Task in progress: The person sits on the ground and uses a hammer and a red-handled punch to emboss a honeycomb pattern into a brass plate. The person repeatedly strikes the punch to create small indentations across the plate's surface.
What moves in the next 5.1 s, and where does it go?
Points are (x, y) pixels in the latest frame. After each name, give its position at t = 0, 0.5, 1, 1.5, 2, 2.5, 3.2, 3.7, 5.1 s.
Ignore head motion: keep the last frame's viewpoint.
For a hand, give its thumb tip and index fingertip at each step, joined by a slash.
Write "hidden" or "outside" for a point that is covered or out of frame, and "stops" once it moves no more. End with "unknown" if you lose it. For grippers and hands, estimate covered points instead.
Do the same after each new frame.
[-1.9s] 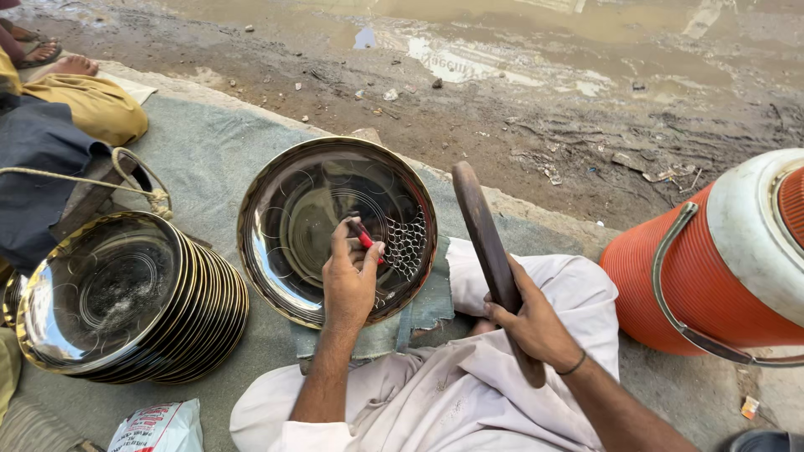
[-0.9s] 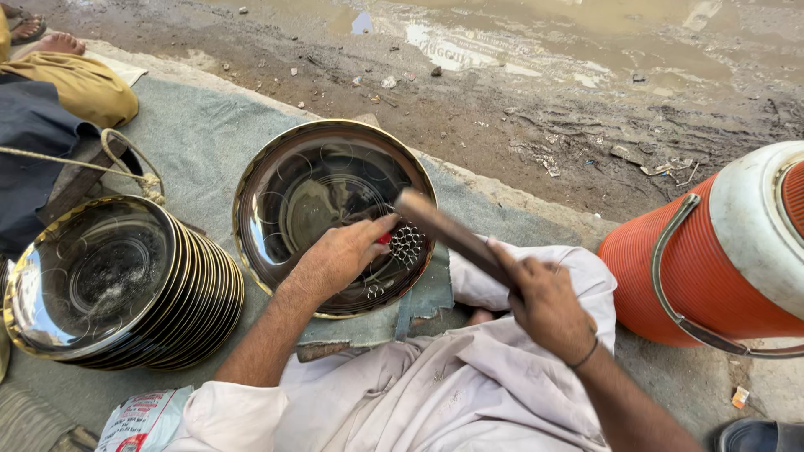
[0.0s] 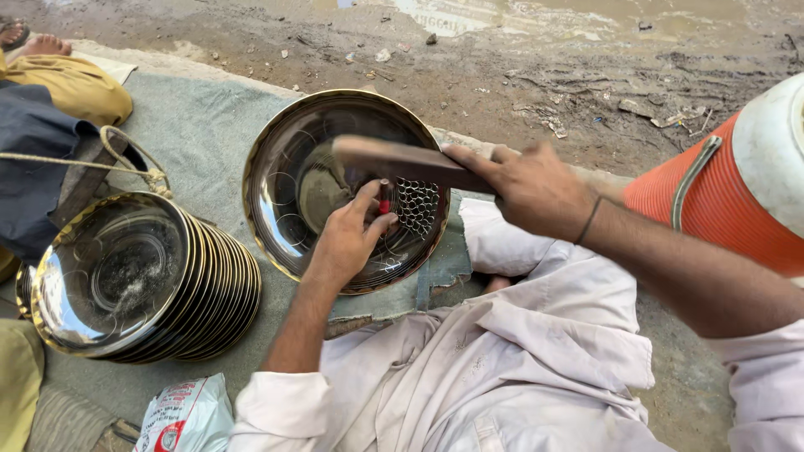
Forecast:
dark wooden mallet stick: (471, 172) (530, 230) (566, 254) (521, 282) (483, 203) (447, 166) (507, 235) (514, 268) (514, 264)
red-handled metal punch: (386, 205) (405, 212) (410, 221) (411, 235) (377, 212) (347, 224) (404, 211) (408, 221) (409, 229)
left hand: (391, 219)/(378, 184) (409, 227)/(415, 187) (410, 233)/(421, 199) (407, 248)/(426, 219) (386, 221)/(372, 186) (360, 220)/(337, 205) (404, 221)/(413, 186) (405, 233)/(420, 204) (410, 244)/(424, 210)
right hand: (495, 179)/(446, 145) (535, 280)/(536, 207) (548, 305)/(576, 243) (533, 328)/(535, 263) (511, 234)/(489, 167) (490, 177)/(410, 142) (533, 281)/(543, 212) (520, 315)/(531, 248) (542, 310)/(531, 245)

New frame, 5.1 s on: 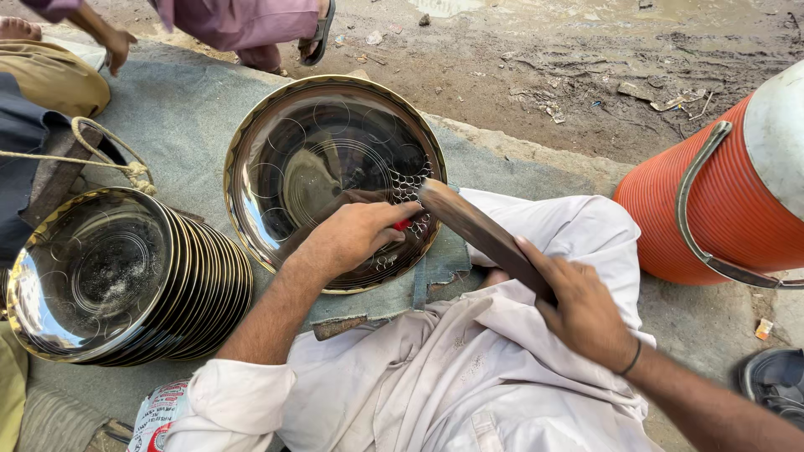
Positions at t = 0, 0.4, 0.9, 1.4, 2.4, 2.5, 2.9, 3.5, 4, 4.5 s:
dark wooden mallet stick: (509, 257) (527, 249) (441, 161) (400, 107) (432, 147) (450, 142) (533, 199) (395, 164) (406, 118) (500, 201)
red-handled metal punch: (401, 223) (399, 227) (347, 222) (342, 213) (354, 223) (356, 224) (397, 228) (347, 241) (352, 234) (388, 230)
left hand: (402, 239)/(416, 204) (397, 241)/(411, 209) (361, 228)/(333, 204) (356, 205)/(330, 200) (369, 233)/(343, 203) (369, 234)/(344, 201) (399, 246)/(411, 206) (366, 244)/(333, 227) (370, 240)/(338, 215) (395, 246)/(391, 203)
right hand: (538, 303)/(526, 237) (538, 295)/(529, 231) (477, 177)/(404, 136) (448, 110)/(374, 92) (484, 167)/(425, 116) (499, 169)/(443, 125) (542, 245)/(522, 186) (433, 164)/(356, 143) (453, 138)/(375, 105) (548, 238)/(506, 176)

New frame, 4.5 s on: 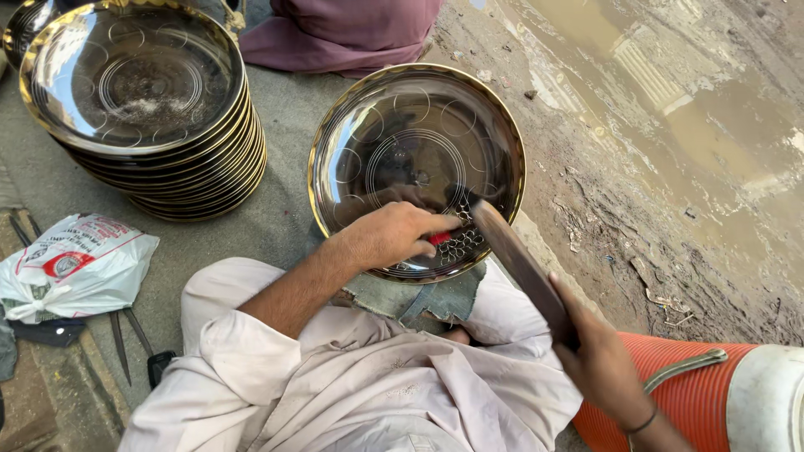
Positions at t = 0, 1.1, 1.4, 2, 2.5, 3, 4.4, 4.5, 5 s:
dark wooden mallet stick: (538, 289) (563, 180) (539, 186) (538, 357) (549, 158) (556, 200) (531, 198) (560, 206) (545, 179)
red-handled metal punch: (440, 237) (406, 219) (411, 218) (446, 264) (401, 221) (427, 223) (409, 218) (407, 215) (413, 220)
left hand: (435, 255)/(460, 220) (418, 236)/(401, 199) (424, 236)/(410, 198) (435, 278)/(465, 260) (417, 232)/(400, 207) (436, 247)/(433, 210) (421, 239)/(407, 200) (420, 232)/(406, 196) (422, 237)/(412, 201)
right hand: (550, 346)/(562, 276) (580, 188)/(524, 157) (558, 217)/(516, 150) (523, 382)/(555, 338) (545, 209)/(563, 130) (565, 250)/(545, 170) (564, 228)/(519, 177) (572, 225)/(522, 172) (566, 207)/(520, 156)

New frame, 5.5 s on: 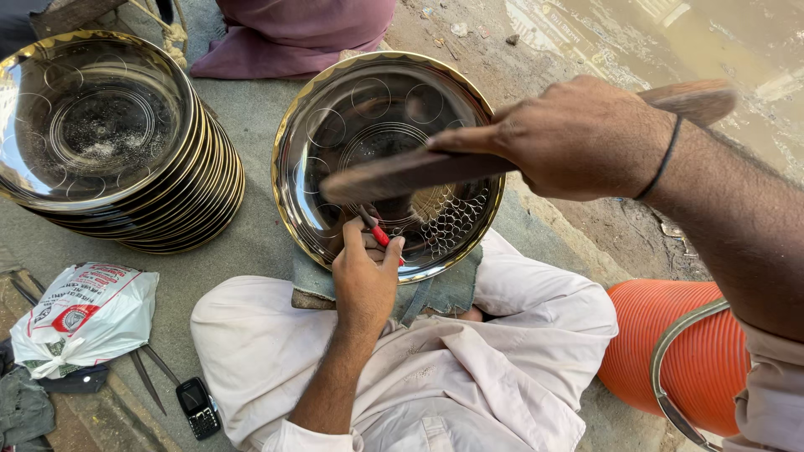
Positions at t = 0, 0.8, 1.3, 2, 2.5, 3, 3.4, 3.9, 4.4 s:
dark wooden mallet stick: (515, 148) (555, 174) (520, 148) (492, 128) (518, 177) (459, 214) (498, 195) (484, 161) (455, 164)
red-handled metal punch: (379, 235) (414, 221) (392, 222) (377, 234) (428, 221) (347, 206) (373, 231) stops
left hand: (399, 243)/(377, 226) (426, 241)/(417, 206) (408, 236)/(392, 211) (401, 234)/(376, 234) (439, 242)/(433, 211) (361, 221)/(350, 190) (388, 245)/(364, 204) (384, 244)/(354, 221) (388, 240)/(360, 217)
right hand: (523, 151)/(427, 136) (579, 206)/(526, 147) (556, 176)/(486, 126) (465, 141)/(392, 126) (563, 224)/(509, 165) (443, 269)/(473, 212) (531, 235)/(502, 150) (476, 172)/(420, 152) (473, 175)/(404, 125)

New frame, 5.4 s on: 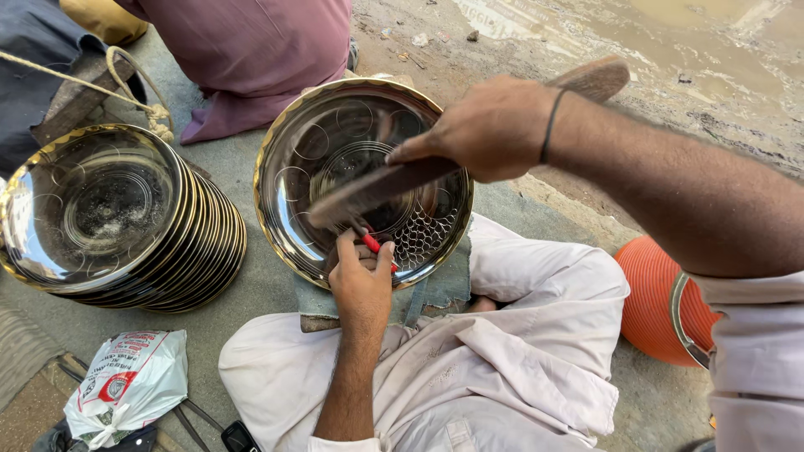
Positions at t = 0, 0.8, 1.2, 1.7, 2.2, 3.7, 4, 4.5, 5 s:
dark wooden mallet stick: (462, 148) (551, 331) (581, 314) (525, 276) (450, 155) (577, 284) (586, 265) (580, 263) (562, 264)
red-handled metal punch: (371, 241) (440, 254) (444, 257) (393, 238) (385, 231) (433, 225) (439, 231) (442, 233) (414, 223)
left hand: (389, 244)/(366, 229) (441, 270)/(453, 234) (439, 275)/(459, 239) (407, 248)/(387, 210) (402, 241)/(377, 211) (436, 245)/(440, 205) (440, 247)/(444, 207) (441, 248)/(448, 212) (425, 239)/(418, 201)
right hand: (456, 157)/(396, 155) (547, 372)/(566, 311) (549, 357)/(585, 293) (537, 322)/(537, 253) (504, 185)/(424, 125) (566, 336)/(589, 268) (572, 314)/(605, 244) (575, 309)/(595, 235) (570, 313)/(574, 235)

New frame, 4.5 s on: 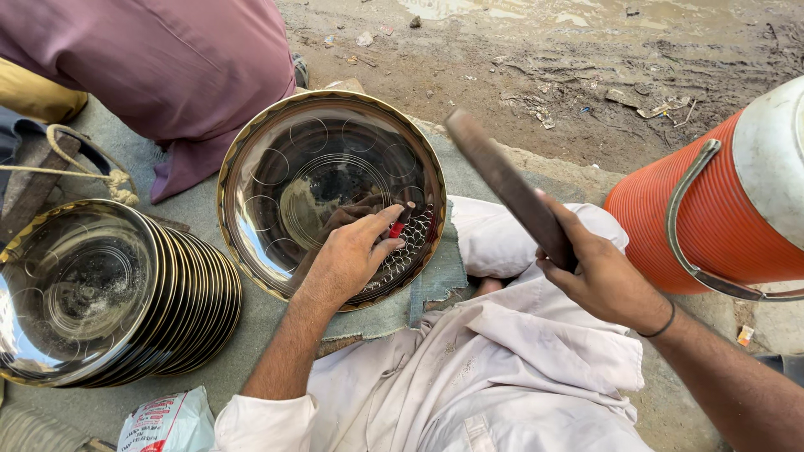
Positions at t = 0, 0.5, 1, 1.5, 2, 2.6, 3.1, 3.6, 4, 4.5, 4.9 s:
dark wooden mallet stick: (538, 220) (519, 226) (487, 209) (441, 181) (484, 165) (515, 197) (555, 267) (500, 224) (504, 171) (502, 194) (508, 282)
red-handled metal punch: (397, 229) (365, 228) (373, 235) (340, 240) (354, 228) (361, 227) (404, 232) (370, 229) (353, 219) (371, 218) (389, 226)
left hand: (400, 244)/(397, 207) (381, 240)/(364, 205) (380, 241)/(366, 212) (356, 241)/(321, 222) (363, 234)/(340, 208) (371, 235)/(349, 207) (398, 247)/(413, 215) (378, 239)/(370, 203) (366, 229)/(342, 199) (378, 229)/(368, 194) (392, 240)/(403, 207)
right hand: (544, 266)/(544, 189) (541, 271)/(521, 195) (518, 222)/(463, 183) (457, 183)/(401, 158) (482, 160)/(412, 153) (551, 210)/(484, 173) (532, 311)/(563, 246) (535, 244)/(484, 200) (495, 173)/(445, 151) (525, 236)/(505, 159) (534, 325)/(521, 264)

